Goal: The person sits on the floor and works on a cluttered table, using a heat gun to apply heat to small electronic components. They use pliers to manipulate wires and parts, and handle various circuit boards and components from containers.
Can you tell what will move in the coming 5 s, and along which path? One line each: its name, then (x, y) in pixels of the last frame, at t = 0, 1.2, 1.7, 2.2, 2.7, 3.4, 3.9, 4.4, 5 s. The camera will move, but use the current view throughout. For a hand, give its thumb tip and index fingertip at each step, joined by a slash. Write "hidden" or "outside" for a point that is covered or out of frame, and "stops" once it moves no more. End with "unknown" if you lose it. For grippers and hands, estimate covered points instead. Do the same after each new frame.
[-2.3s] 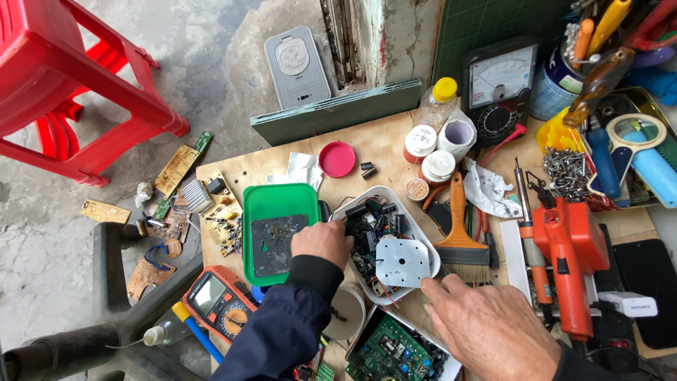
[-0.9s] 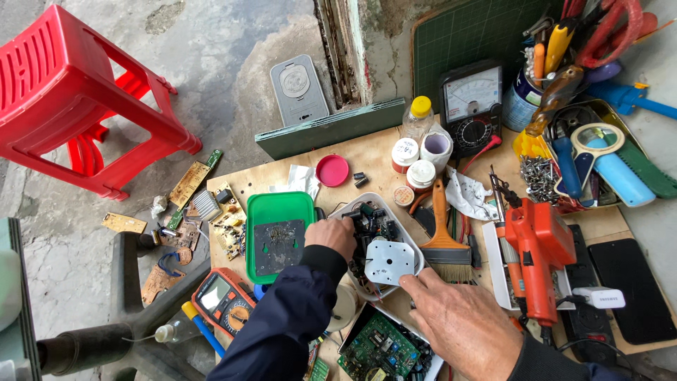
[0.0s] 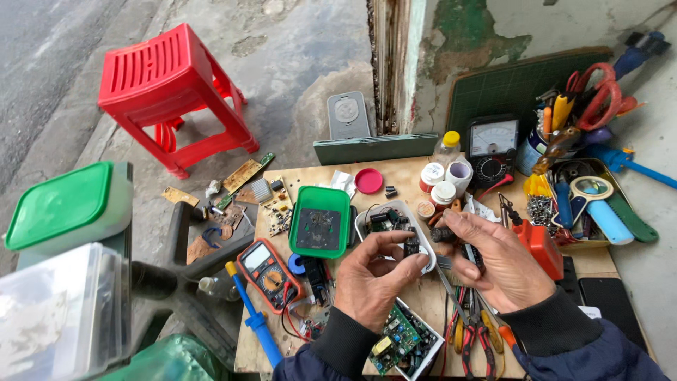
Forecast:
black cylindrical capacitor: (410, 246) (399, 276) (402, 281) (401, 288) stops
black cylindrical capacitor: (441, 234) (411, 261) (410, 266) (408, 270) stops
left hand: (425, 259)/(413, 240) (407, 287)/(400, 267) (409, 292)/(403, 273) (412, 295)/(404, 278) stops
right hand: (450, 217)/(437, 225) (407, 236)/(413, 258) (402, 243)/(406, 263) (398, 246)/(403, 267) stops

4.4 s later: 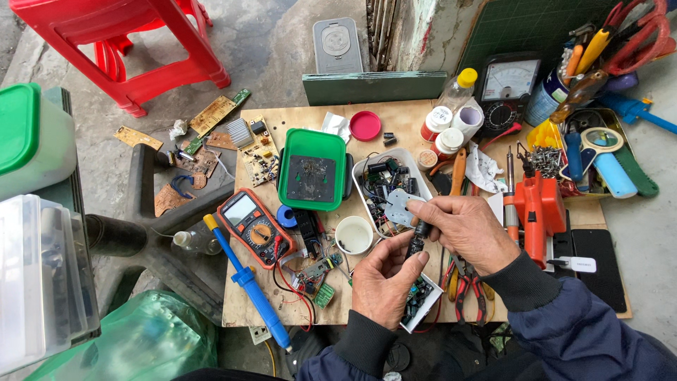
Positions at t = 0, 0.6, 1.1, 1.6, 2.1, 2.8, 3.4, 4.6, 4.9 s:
black cylindrical capacitor: (416, 246) (416, 245) (415, 245) (410, 244) (405, 240) (401, 239) (395, 238) (404, 182) (414, 268)
black cylindrical capacitor: (422, 229) (423, 228) (422, 228) (423, 222) (431, 213) (425, 214) (423, 207) hidden hidden
left hand: (425, 257)/(415, 235) (426, 258)/(415, 235) (423, 256)/(413, 233) (421, 256)/(411, 235) (406, 246)/(400, 225) (406, 244)/(399, 222) (386, 239)/(391, 222) (391, 190)/(398, 182) (404, 281)/(402, 262)
right hand: (412, 203)/(413, 225) (413, 202)/(414, 225) (413, 201)/(415, 226) (421, 201)/(411, 221) (428, 197)/(420, 212) (429, 195)/(420, 208) (429, 199)/(427, 200) (415, 182)/(413, 173) (423, 283)/(419, 260)

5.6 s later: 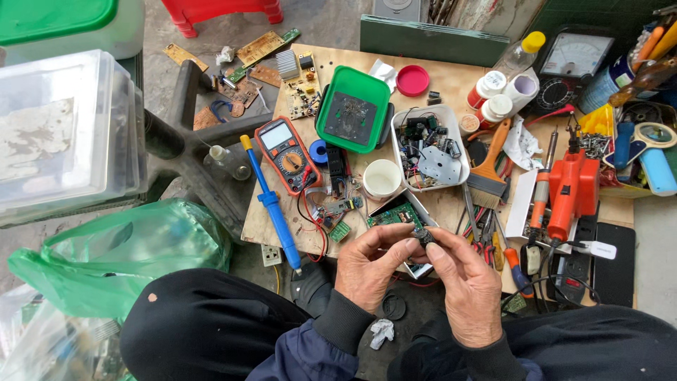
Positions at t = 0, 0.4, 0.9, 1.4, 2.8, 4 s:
black cylindrical capacitor: (422, 236) (426, 241) (437, 250) (438, 255) (439, 250) (431, 209)
left hand: (414, 244)/(413, 228) (416, 246)/(421, 233) (424, 258)/(424, 247) (428, 263)/(430, 254) (424, 257)/(428, 251) (434, 222)/(429, 204)
right hand: (432, 250)/(427, 231) (435, 253)/(428, 234) (455, 249)/(436, 239) (449, 254)/(437, 245) (443, 261)/(441, 241) (577, 179)/(554, 193)

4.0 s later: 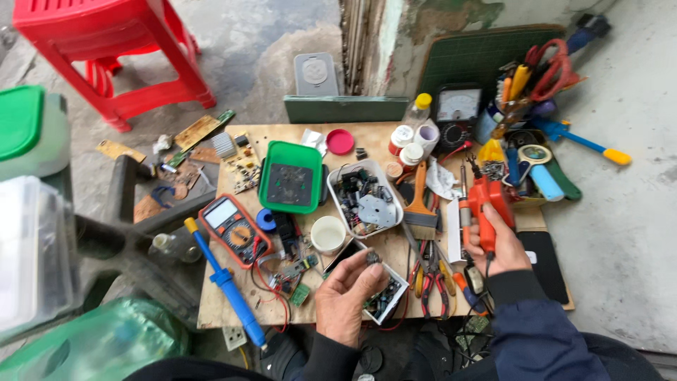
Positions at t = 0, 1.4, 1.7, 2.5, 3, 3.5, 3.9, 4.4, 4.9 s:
orange soldering gun: (490, 206) (532, 249) (525, 247) (465, 287) (455, 290) (454, 289) (456, 292) (461, 290) (457, 293)
black cylindrical capacitor: (372, 258) (384, 269) (379, 266) (355, 268) (356, 271) stops
left hand: (377, 270)/(371, 253) (385, 282)/(380, 264) (380, 278)/(376, 259) (361, 275)/(351, 262) (363, 277)/(351, 264) (369, 281)/(357, 269) stops
right hand: (485, 205)/(473, 219) (501, 270)/(500, 289) (496, 269)/(495, 291) (438, 306)/(428, 320) (431, 310)/(427, 332) (431, 308)/(427, 332) (431, 312)/(428, 335) (435, 310)/(429, 330) (432, 312)/(429, 336)

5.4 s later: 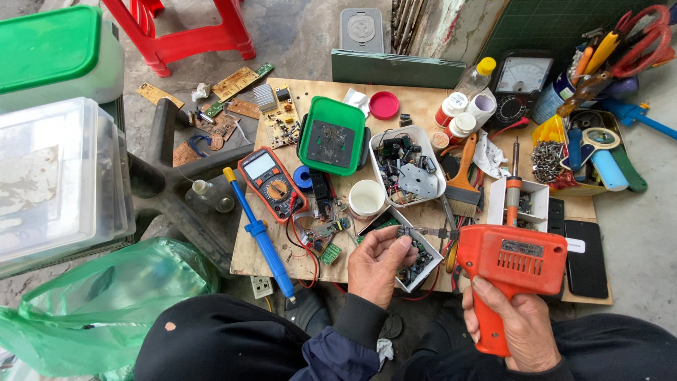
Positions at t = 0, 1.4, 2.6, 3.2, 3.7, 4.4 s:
orange soldering gun: (510, 264) (542, 195) stops
black cylindrical capacitor: (403, 232) (430, 230) (437, 244) (444, 249) stops
left hand: (405, 241)/(400, 232) (439, 241)/(422, 221) (423, 254)/(426, 233) (430, 256)/(435, 235) (427, 255)/(429, 237) (432, 261)/(427, 246)
right hand: (478, 280)/(468, 301) (569, 186)/(529, 197) (437, 259)/(442, 235) (447, 263)/(451, 238) (443, 258)/(448, 238) (445, 262)/(447, 243)

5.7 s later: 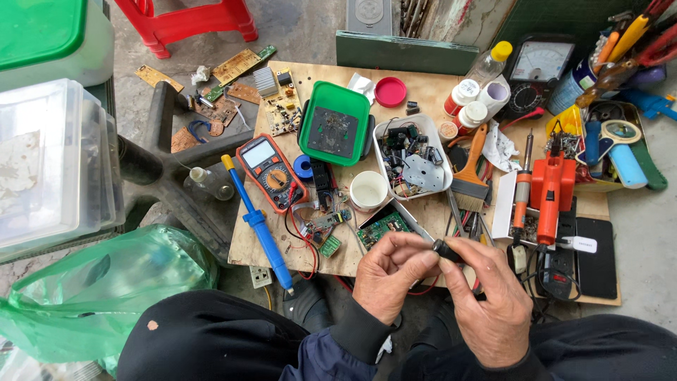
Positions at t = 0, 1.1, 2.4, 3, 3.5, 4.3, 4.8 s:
green circuit board with yellow transformer: (384, 229) (393, 244) (372, 254) (381, 246) (393, 245) (401, 243) (405, 240)
black cylindrical capacitor: (447, 252) hidden hidden hidden hidden hidden (407, 246)
left hand: (433, 258)/(426, 247) (386, 255)/(371, 251) (368, 261)/(361, 244) (374, 269)/(375, 249) (386, 270)/(384, 246) (397, 274)/(392, 251) (398, 274)/(394, 245)
right hand: (445, 260)/(451, 241) (428, 238)/(431, 233) (376, 245)/(367, 230) (387, 248)/(381, 232) (399, 246)/(395, 234) (405, 251)/(406, 243) (415, 254)/(416, 240)

